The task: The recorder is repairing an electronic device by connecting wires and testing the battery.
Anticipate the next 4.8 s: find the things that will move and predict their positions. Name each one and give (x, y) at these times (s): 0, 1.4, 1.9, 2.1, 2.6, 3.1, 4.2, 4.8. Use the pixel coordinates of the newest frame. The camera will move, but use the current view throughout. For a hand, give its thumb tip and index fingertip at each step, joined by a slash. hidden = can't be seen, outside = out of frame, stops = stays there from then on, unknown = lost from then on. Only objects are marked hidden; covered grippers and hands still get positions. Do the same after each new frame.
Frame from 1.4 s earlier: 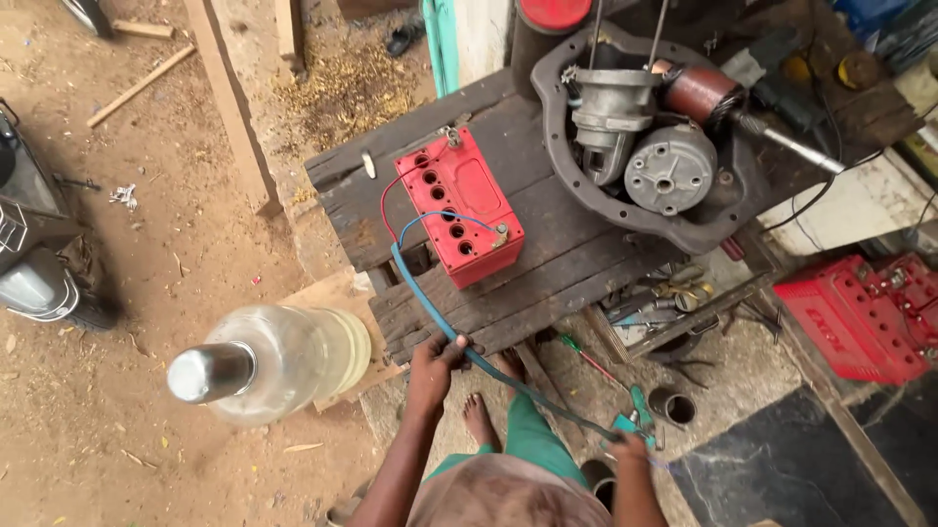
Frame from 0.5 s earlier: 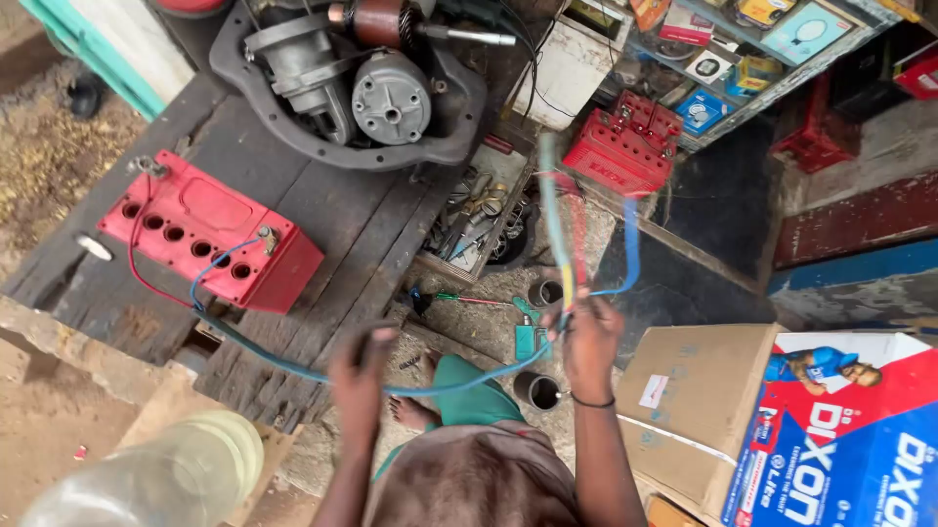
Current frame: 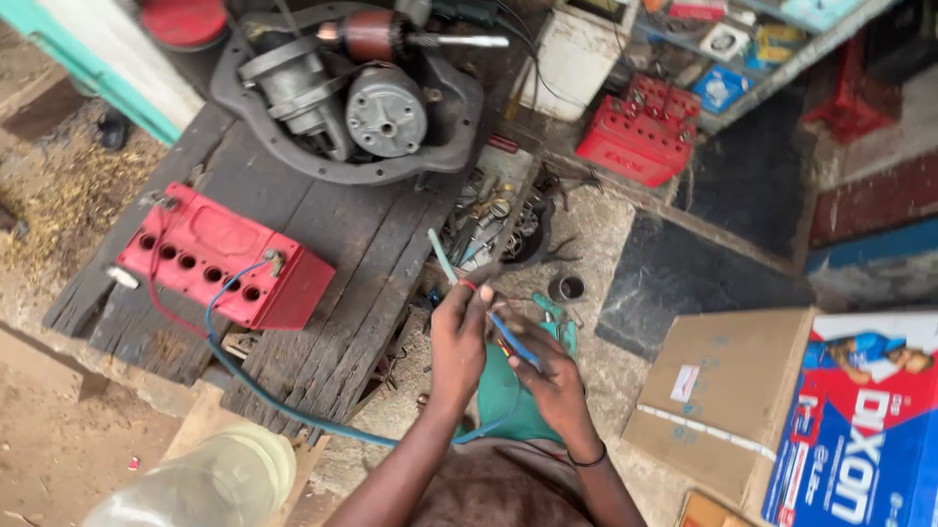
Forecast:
blue cable with red and blue wire leads: (388, 441) (530, 159) (518, 159) (521, 144) (520, 150) (516, 146) (518, 157) (518, 157)
left hand: (489, 292)/(496, 270) (494, 80)/(477, 84) (477, 67)/(463, 76) (475, 63)/(462, 74) (480, 75)/(468, 76) (480, 79)/(470, 80) (495, 73)/(485, 62) (482, 68)/(474, 61)
right hand: (518, 356)/(513, 337) (561, 79)/(559, 82) (509, 104)/(510, 103) (510, 84)/(521, 71) (541, 74)/(557, 75) (494, 76)/(490, 65) (491, 68)/(488, 57) (491, 67)/(489, 55)

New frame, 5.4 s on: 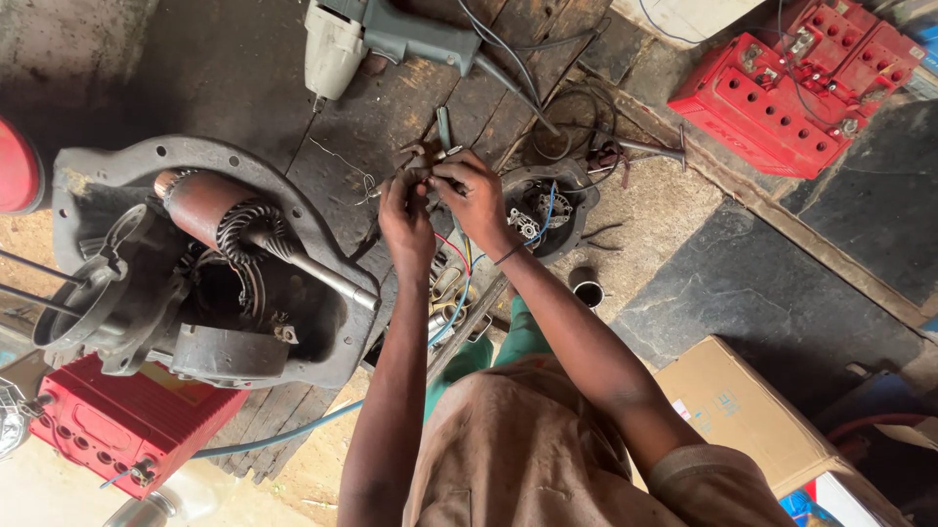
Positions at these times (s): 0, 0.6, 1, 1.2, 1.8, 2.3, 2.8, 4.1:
blue cable with red and blue wire leads: (448, 325) (448, 325) (448, 325) (451, 317) (456, 325) (449, 326) (442, 307) (396, 353)
small rusty rotor with steel shaft: (418, 165) (419, 161) (423, 160) (420, 160) (422, 162) (408, 176) (371, 178) (375, 175)
left hand: (420, 184)/(419, 170) (436, 180)/(427, 168) (427, 170)/(420, 170) (418, 176)/(415, 172) (418, 172)/(408, 160) (399, 184)/(387, 177) (352, 193)/(339, 180) (360, 193)/(341, 189)
right hand: (434, 181)/(432, 169) (441, 179)/(438, 166) (468, 189)/(471, 170) (533, 203)/(555, 184) (477, 163)/(473, 156) (464, 176)/(456, 177) (396, 179)/(389, 175) (403, 163)/(370, 147)

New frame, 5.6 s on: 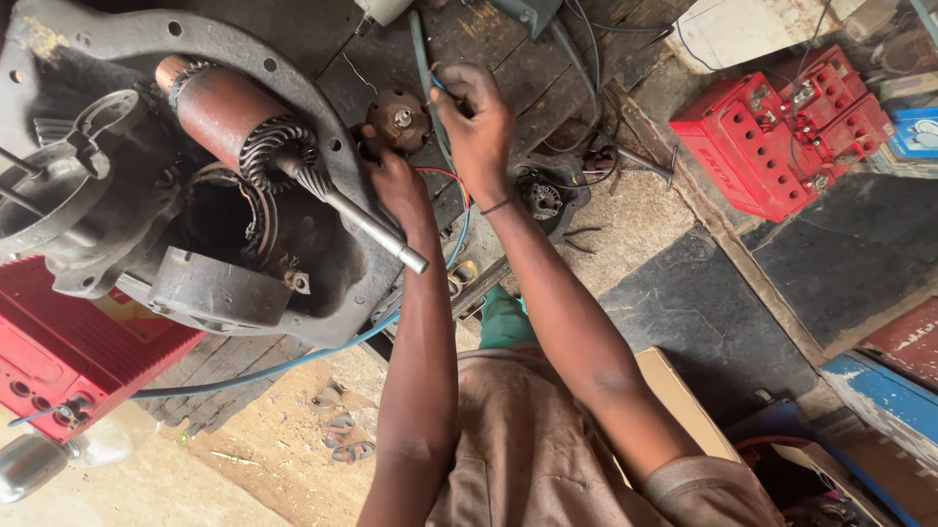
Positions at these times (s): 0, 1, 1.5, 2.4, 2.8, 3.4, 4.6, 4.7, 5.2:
blue cable with red and blue wire leads: (381, 325) (388, 322) (387, 321) (393, 329) (453, 281) (456, 290) (455, 310) (457, 310) (449, 310)
small rusty rotor with steel shaft: (399, 122) (411, 116) (409, 115) (438, 111) (430, 109) (435, 168) stops
left hand: (384, 144)/(361, 128) (400, 155)/(375, 126) (400, 149)/(375, 128) (430, 103)/(416, 103) (419, 105)/(403, 87) (420, 125)/(412, 124) (424, 212)/(409, 210) (421, 208)/(402, 204) (429, 204)/(404, 191)
right hand: (435, 92)/(442, 72) (453, 109)/(455, 103) (455, 109)/(454, 103) (503, 117)/(504, 112) (520, 126)/(521, 120) (529, 119)/(527, 119) (535, 201)/(536, 194) (535, 203)/(537, 196) (531, 209)/(532, 206)

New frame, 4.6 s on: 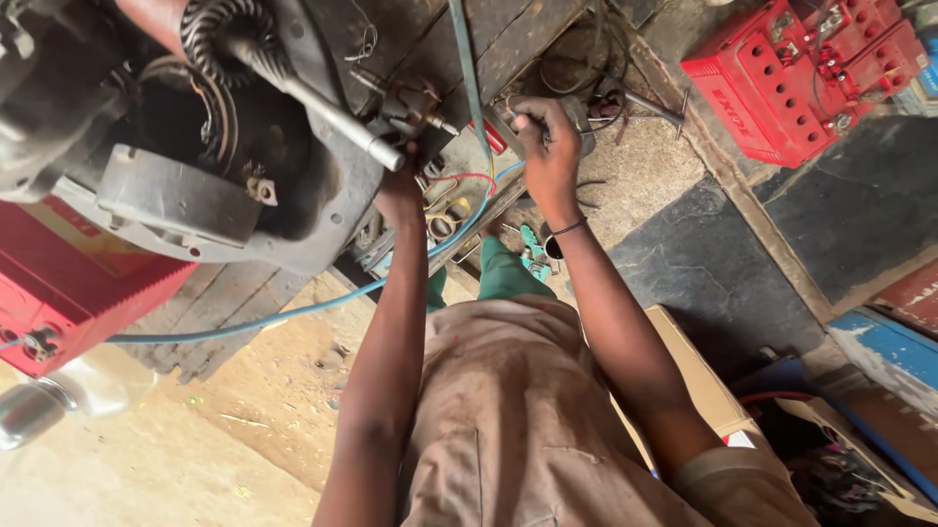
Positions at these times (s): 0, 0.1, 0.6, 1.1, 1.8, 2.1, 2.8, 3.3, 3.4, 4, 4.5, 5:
left hand: (407, 147)/(392, 146) (404, 144)/(385, 141) (414, 143)/(387, 128) (416, 143)/(396, 137) (410, 134)/(402, 139) (415, 136)/(405, 140) (412, 143)/(401, 144) (415, 137)/(414, 139) (413, 135)/(411, 134) (412, 134)/(406, 130) (414, 133)/(409, 128) (415, 138)/(412, 135)
right hand: (517, 116)/(518, 110) (517, 118)/(519, 112) (513, 128)/(515, 125) (513, 129)/(515, 126) (512, 133)/(515, 128) (515, 135)/(517, 131) (511, 132)/(511, 127) (512, 133)/(510, 127) (510, 132)/(509, 126) (494, 106)/(489, 99) (468, 78)/(490, 103) (473, 83)/(481, 97)

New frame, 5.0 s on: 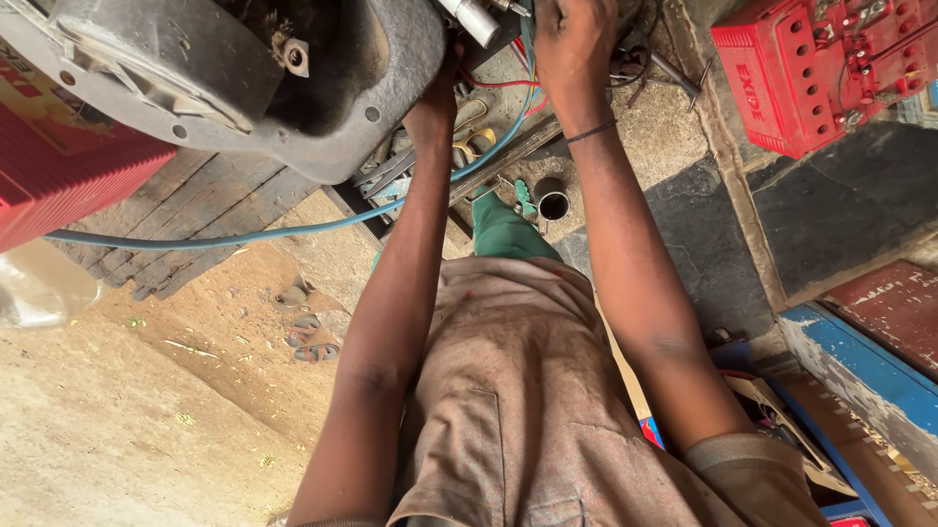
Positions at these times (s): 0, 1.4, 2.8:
right hand: outside/(552, 12) (557, 1)/(562, 10) (513, 5)/(518, 12)

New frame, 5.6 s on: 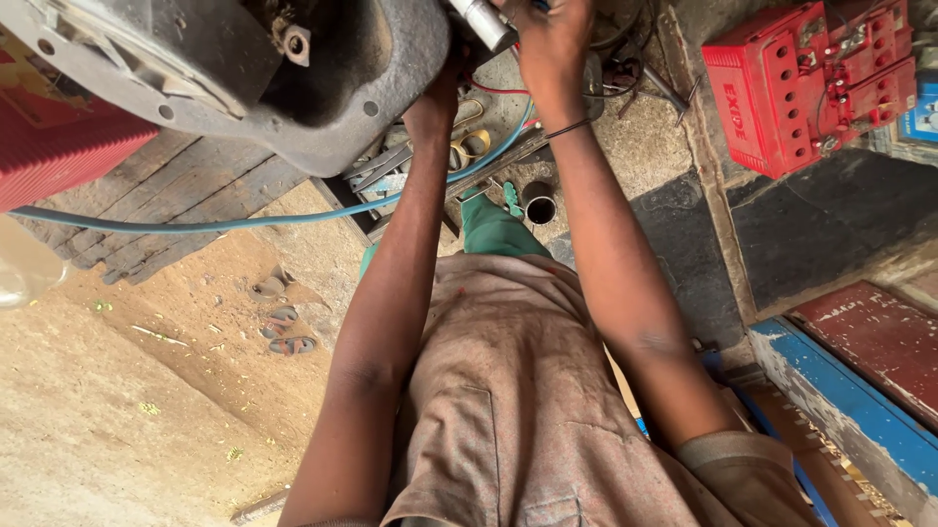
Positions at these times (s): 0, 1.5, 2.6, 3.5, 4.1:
blue cable with red and blue wire leads: (463, 173) (461, 169) (487, 205) (479, 200) (478, 200)
left hand: (465, 51)/(460, 47) (442, 58)/(429, 50) (521, 110)/(512, 98) (455, 54)/(460, 44) (456, 52)/(461, 43)
right hand: outside outside (552, 122)/(552, 105) (584, 104)/(595, 94) (581, 106)/(592, 96)

